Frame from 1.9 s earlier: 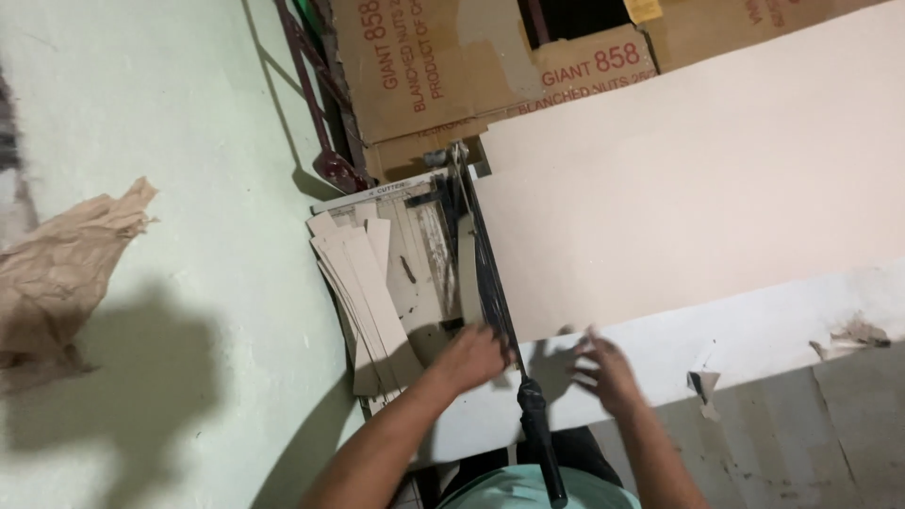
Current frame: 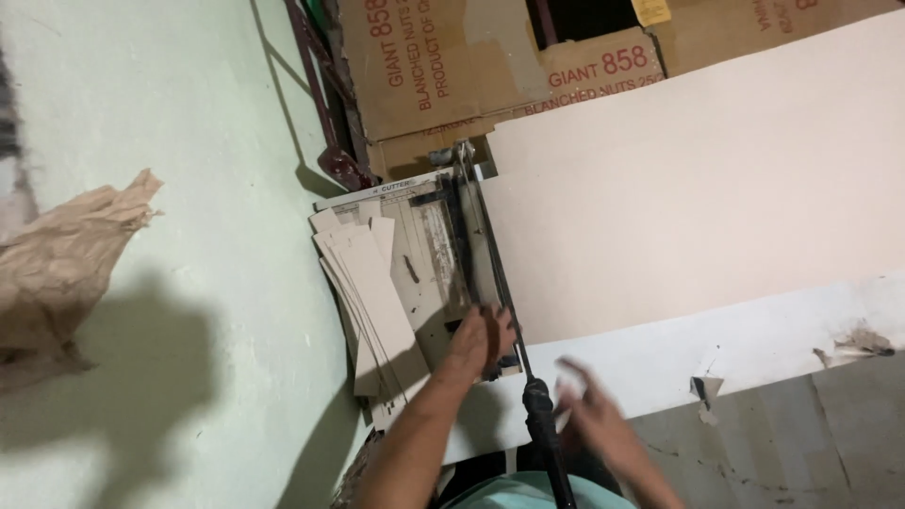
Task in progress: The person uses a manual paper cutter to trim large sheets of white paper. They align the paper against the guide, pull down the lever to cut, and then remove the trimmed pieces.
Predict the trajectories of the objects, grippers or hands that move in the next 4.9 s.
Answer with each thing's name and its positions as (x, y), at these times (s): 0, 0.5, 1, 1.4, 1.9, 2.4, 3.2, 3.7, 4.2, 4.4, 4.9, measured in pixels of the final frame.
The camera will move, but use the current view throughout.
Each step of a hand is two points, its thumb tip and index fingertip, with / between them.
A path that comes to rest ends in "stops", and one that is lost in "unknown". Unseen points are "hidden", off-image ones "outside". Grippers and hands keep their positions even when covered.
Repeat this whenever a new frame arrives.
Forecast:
paper cutter lever with black handle: (525, 361) (525, 361) (525, 361) (525, 361) (512, 332) (521, 356) (521, 356) (520, 344) (527, 354) stops
long off-white paper sheet: (700, 233) (684, 263) (668, 234) (672, 221) (672, 221) (689, 222) (675, 231) (683, 226) (683, 226) (683, 226) (673, 271)
narrow paper strip: (481, 262) (378, 303) (375, 296) (375, 296) (375, 296) (375, 296) hidden hidden hidden hidden hidden
narrow paper strip: hidden hidden hidden hidden (483, 264) (444, 280) (376, 293) (376, 293) (376, 293) (376, 293) hidden
narrow paper strip: hidden hidden hidden hidden hidden hidden hidden hidden (484, 257) (483, 265) (382, 305)
left hand: (481, 304)/(494, 311) (423, 365)/(431, 357) (483, 317)/(467, 292) (482, 323)/(475, 269) (487, 326)/(476, 268) (472, 371)/(469, 381) (497, 326)/(479, 269) (488, 327)/(475, 265) (486, 283)/(472, 267) (488, 320)/(492, 321) (409, 375)/(409, 381)
right hand: (561, 380)/(558, 359) (597, 347)/(593, 355) (574, 326)/(571, 328) (563, 336)/(567, 345) (518, 415)/(534, 371) (604, 309)/(617, 321) (571, 327)/(571, 336) (512, 424)/(532, 372) (542, 405)/(547, 364) (586, 343)/(592, 349) (592, 357)/(595, 362)

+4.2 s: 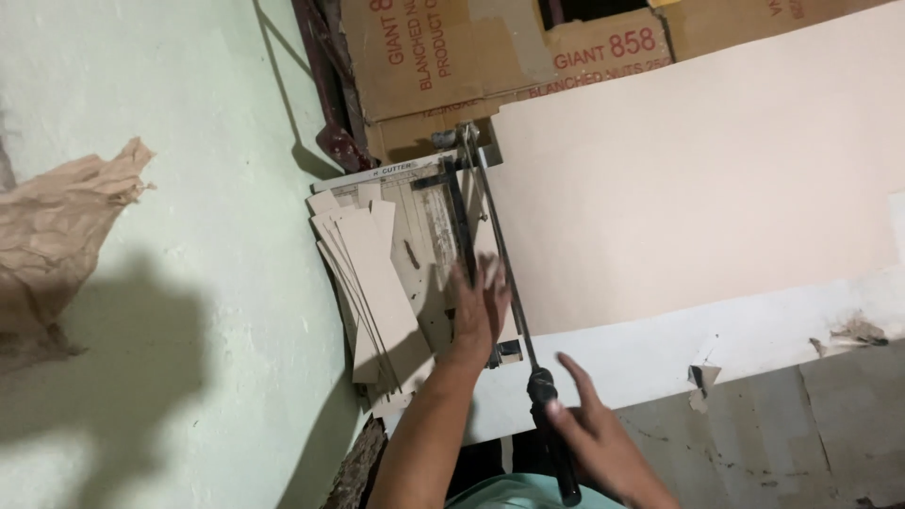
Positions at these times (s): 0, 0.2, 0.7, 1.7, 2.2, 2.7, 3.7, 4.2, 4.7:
paper cutter lever with black handle: (529, 346) (522, 345) (522, 345) (516, 330) (509, 317) (524, 347) stops
long off-white paper sheet: (693, 219) (693, 219) (678, 264) (674, 220) (674, 220) (674, 220) (674, 220) (674, 220) (675, 228)
narrow paper strip: (485, 247) (483, 256) (380, 295) (375, 285) (375, 285) (375, 285) hidden hidden hidden
narrow paper strip: hidden hidden hidden hidden (482, 258) (471, 272) (378, 284) (378, 284) hidden
narrow paper strip: hidden hidden hidden hidden hidden hidden hidden (487, 253) (433, 293)
left hand: (489, 274)/(473, 258) (487, 311)/(491, 313) (407, 367)/(407, 373) (487, 313)/(479, 251) (489, 312)/(476, 251) (477, 356)/(488, 360) (488, 319)/(476, 258) (495, 308)/(483, 256) (472, 387)/(462, 392)
right hand: (548, 400)/(551, 357) (590, 336)/(594, 342) (593, 350)/(595, 355) (516, 413)/(534, 368) (520, 407)/(531, 364) (613, 311)/(623, 319) (542, 389)/(551, 338) (523, 404)/(540, 370) (611, 312)/(611, 333)

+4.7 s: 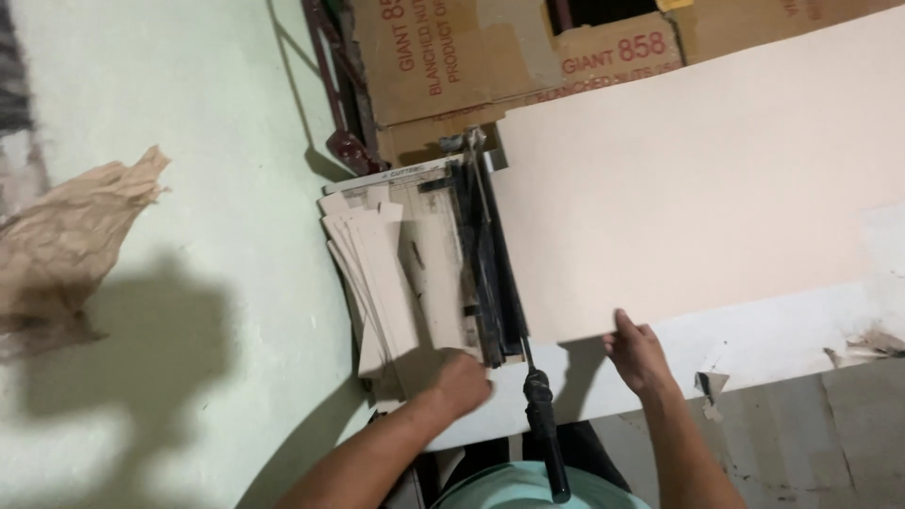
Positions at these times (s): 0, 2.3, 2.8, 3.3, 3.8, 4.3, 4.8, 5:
long off-white paper sheet: (679, 229) (747, 317) (714, 271) (684, 228) (672, 261) (638, 228) (602, 223) (602, 223)
left hand: (476, 383)/(465, 388) (431, 338)/(432, 322) (440, 338)/(442, 324) (454, 359)/(452, 345) (473, 364)/(474, 351) (490, 315)/(485, 290) (488, 306)/(483, 255) (484, 306)/(483, 249)
right hand: (614, 312)/(614, 333) (839, 406)/(850, 422) unknown

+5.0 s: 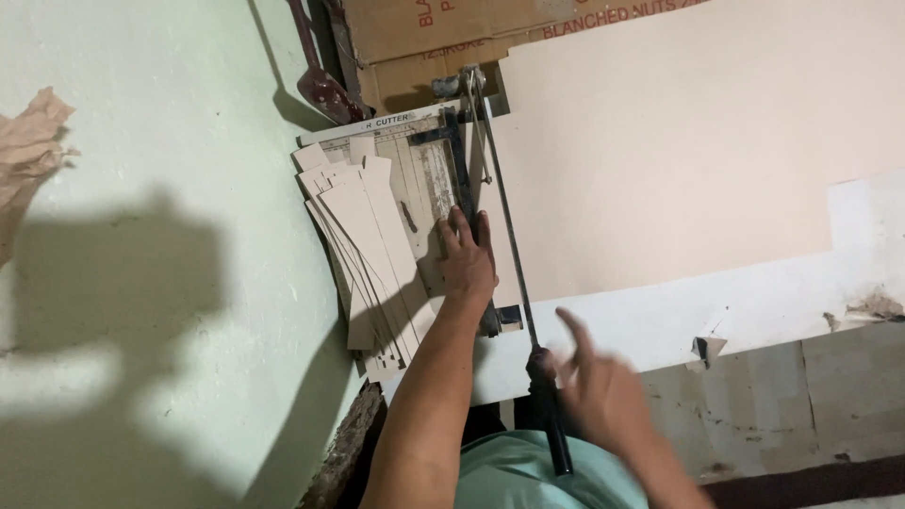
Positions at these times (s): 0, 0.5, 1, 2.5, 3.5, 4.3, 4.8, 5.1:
long off-white paper sheet: (656, 191) (656, 191) (656, 191) (656, 191) (656, 191) (656, 191) (621, 231) (608, 204)
narrow paper strip: hidden (492, 218) (441, 243) (390, 243) hidden hidden hidden hidden
narrow paper strip: hidden hidden hidden (483, 213) (392, 241) (392, 241) hidden hidden
narrow paper strip: hidden hidden hidden hidden hidden (488, 220) (398, 252) (390, 250)
left hand: (483, 276)/(482, 213) (472, 276)/(483, 217) (471, 330)/(485, 324) (477, 249)/(492, 250) (494, 278)/(481, 218) (484, 251)/(499, 256) (472, 313)/(461, 285) (499, 281)/(485, 221)
right hand: (547, 358)/(560, 308) (519, 389)/(543, 338) (616, 278)/(613, 287) (569, 344)/(566, 318) (561, 292)/(558, 315) (562, 363)/(560, 332) (592, 313)/(597, 322) (573, 288)/(573, 297)

